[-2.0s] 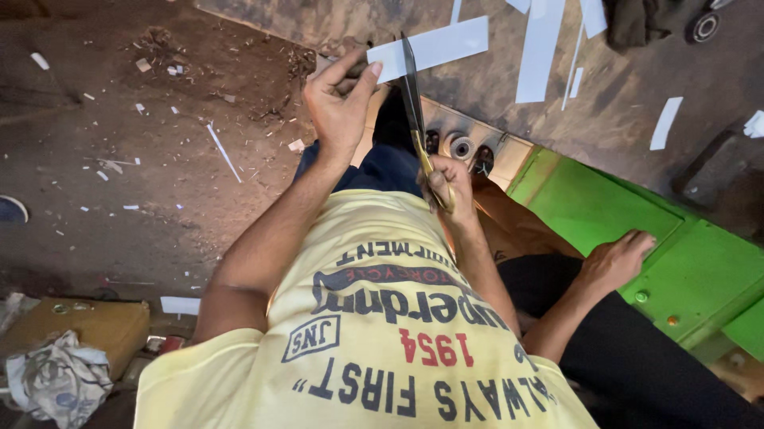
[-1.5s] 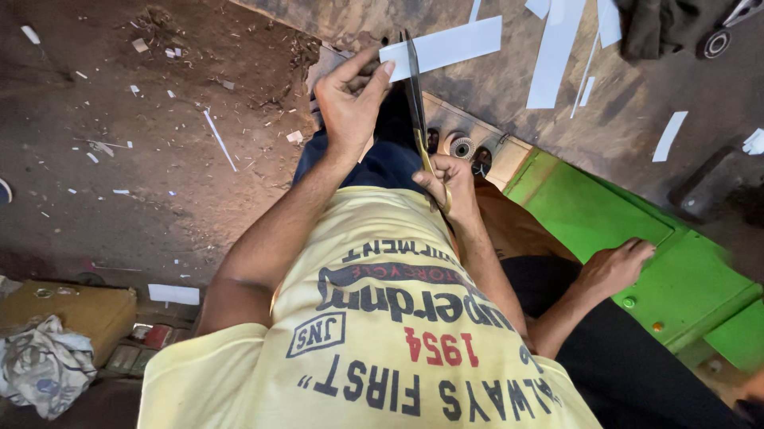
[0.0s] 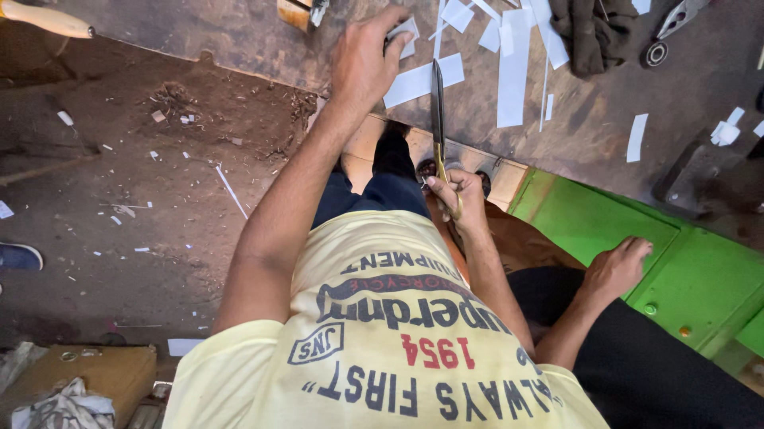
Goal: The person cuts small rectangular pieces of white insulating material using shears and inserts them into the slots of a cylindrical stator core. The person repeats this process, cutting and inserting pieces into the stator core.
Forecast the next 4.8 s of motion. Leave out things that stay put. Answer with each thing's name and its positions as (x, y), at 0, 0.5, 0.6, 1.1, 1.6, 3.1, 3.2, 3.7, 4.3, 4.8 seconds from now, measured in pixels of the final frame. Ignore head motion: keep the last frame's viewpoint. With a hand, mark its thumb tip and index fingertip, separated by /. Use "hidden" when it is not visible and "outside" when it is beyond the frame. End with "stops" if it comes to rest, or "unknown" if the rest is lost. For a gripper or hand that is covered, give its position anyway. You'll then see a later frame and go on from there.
brass-handled shears: (438, 143) (435, 143) (430, 146) (429, 150) (430, 152) (412, 157) (414, 157) (442, 151) (424, 163) (437, 181)
white insulation strip: (423, 80) (420, 77) (410, 84) (404, 97) (402, 100) (413, 86) (416, 84) (417, 83) (404, 98) (400, 94)
left hand: (408, 38)/(407, 17) (393, 113)/(397, 105) (372, 132)/(380, 122) (369, 111)/(357, 88) (369, 112)/(359, 92) (377, 105)/(368, 85) (379, 99)/(368, 76) (389, 115)/(403, 104) (382, 112)/(371, 92) (376, 107)/(366, 91)
right hand: (430, 179)/(434, 194) (431, 177)/(438, 196) (429, 183)/(439, 203) (429, 187)/(441, 203) (436, 188)/(438, 207) (408, 202)/(421, 209) (409, 201)/(421, 208) (437, 193)/(446, 210) (425, 201)/(439, 216) (459, 217)/(448, 226)

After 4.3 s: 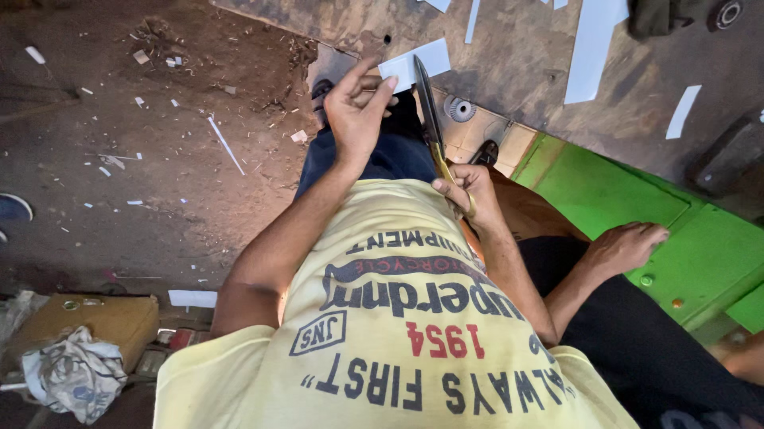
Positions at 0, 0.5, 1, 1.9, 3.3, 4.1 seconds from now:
brass-handled shears: (434, 139) (449, 159) (428, 134) (458, 126) (452, 148) (429, 131)
white insulation strip: (414, 66) (410, 61) (413, 56) (423, 39) (392, 59) (401, 56)
left hand: (390, 83)/(377, 58) (382, 77)/(371, 58) (384, 76)/(373, 51) (385, 25)/(391, 6) (376, 72)/(364, 51) (381, 71)/(371, 51)
right hand: (434, 181)/(449, 197) (471, 200)/(459, 207) (445, 181)/(435, 187) (447, 170)/(457, 186) (457, 186)/(455, 197) (426, 177)/(430, 183)

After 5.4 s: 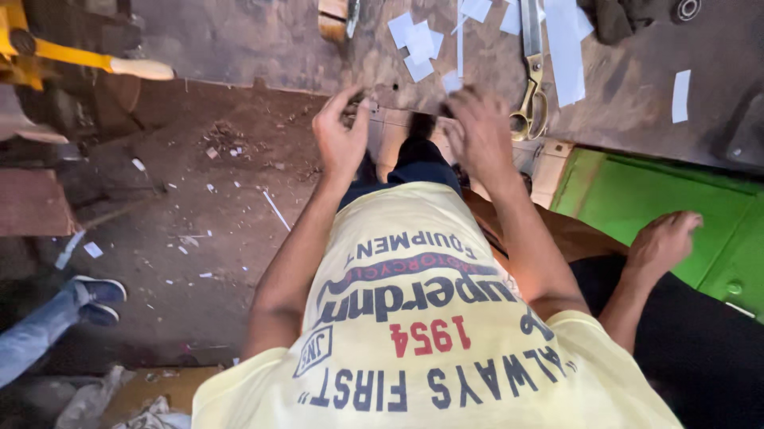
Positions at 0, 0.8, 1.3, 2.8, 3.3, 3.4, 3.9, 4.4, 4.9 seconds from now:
cylindrical slotted stator core: (338, 17) outside (337, 71) (312, 108) (317, 114) (318, 114) (320, 112) (323, 115) (327, 115)
small white insulation piece: (419, 67) hidden hidden (352, 128) (361, 129) (359, 126) (353, 124) stops
left hand: (363, 102)/(361, 87) outside (338, 67)/(312, 34) (300, 134)/(268, 90) (311, 141)/(273, 94) (314, 141)/(277, 93) (318, 139)/(281, 91) (320, 146)/(284, 97) (325, 148)/(291, 92)
right hand: (449, 122)/(452, 97) (450, 141)/(438, 125) (465, 102)/(464, 86) (359, 140)/(362, 132) (373, 132)/(375, 131) (369, 128)/(372, 128) (360, 133)/(362, 130) (364, 132)/(364, 126) (366, 127)/(368, 110)

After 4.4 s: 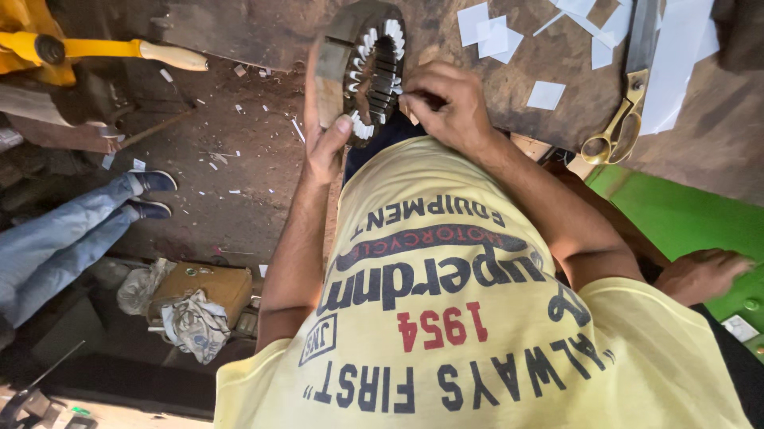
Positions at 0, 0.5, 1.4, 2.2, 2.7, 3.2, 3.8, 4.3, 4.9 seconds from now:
cylindrical slotted stator core: (361, 74) (365, 73) (353, 73) (339, 72) (346, 72) (348, 74) (344, 75) (348, 77) (353, 88)
small white insulation piece: (492, 37) (492, 37) (424, 88) (378, 82) (376, 97) (394, 94) (389, 88) (388, 98) (385, 105)
left hand: (349, 122)/(316, 48) (356, 123)/(324, 42) (341, 107)/(307, 32) (330, 103)/(296, 33) (338, 103)/(306, 29) (334, 108)/(305, 37) (331, 108)/(303, 40) (336, 112)/(306, 45) (347, 123)/(313, 52)
right hand: (407, 96)/(408, 90) (411, 90)/(415, 70) (437, 78)/(424, 55) (394, 113)/(395, 81) (393, 102)/(394, 97) (407, 93)/(409, 95) (405, 80)/(409, 88) (404, 100)/(402, 94) (401, 96)/(412, 72)

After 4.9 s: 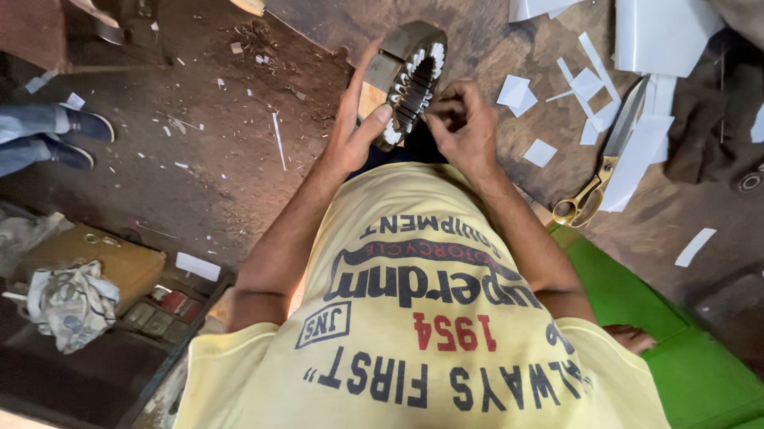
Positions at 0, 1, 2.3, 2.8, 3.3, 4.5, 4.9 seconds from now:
small white insulation piece: (512, 91) (504, 76) (422, 113) (417, 112) (412, 117) hidden hidden
small white insulation piece: (525, 102) (525, 102) (525, 102) (525, 102) hidden (469, 105) (430, 104)
left hand: (388, 113)/(377, 41) (375, 106)/(362, 37) (373, 111)/(358, 44) (373, 109)/(356, 45) (378, 115)/(360, 49) (374, 95)/(357, 26) (389, 88)/(369, 30)
right hand: (426, 112)/(445, 95) (516, 77)/(521, 64) (429, 114)/(430, 120) (421, 116)/(421, 114) (424, 113)/(437, 89) (461, 126)/(469, 110) (428, 119)/(432, 111)

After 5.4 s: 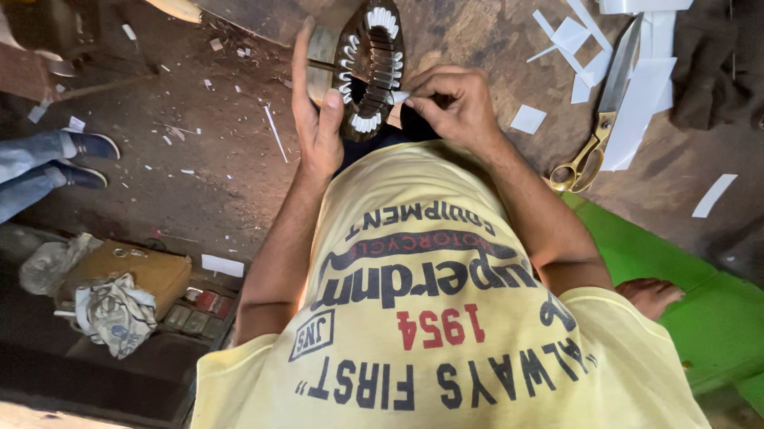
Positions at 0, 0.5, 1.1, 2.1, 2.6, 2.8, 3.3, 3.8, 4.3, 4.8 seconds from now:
cylindrical slotted stator core: (358, 68) (356, 72) (364, 76) (373, 74) (359, 52) (362, 61) (366, 61) (370, 67) (369, 70) (364, 72)
white insulation strip: (528, 119) (528, 119) (528, 119) (530, 129) (503, 149) (500, 112) (397, 89) (412, 97) (400, 90) (399, 92)
left hand: (334, 97)/(307, 35) (343, 99)/(314, 38) (358, 104)/(326, 40) (363, 99)/(336, 24) (334, 78)/outside (340, 84)/(319, 0) (353, 87)/(330, 12) (349, 90)/(331, 12) (347, 94)/(327, 22) (352, 95)/(329, 28)
right hand: (412, 99)/(413, 98) (401, 111)/(408, 98) (410, 93)/(419, 78) (540, 125)/(553, 99) (516, 166)/(508, 159) (510, 124)/(516, 112) (401, 102)/(405, 95) (424, 99)/(426, 100) (413, 88)/(416, 96) (406, 106)/(410, 95)

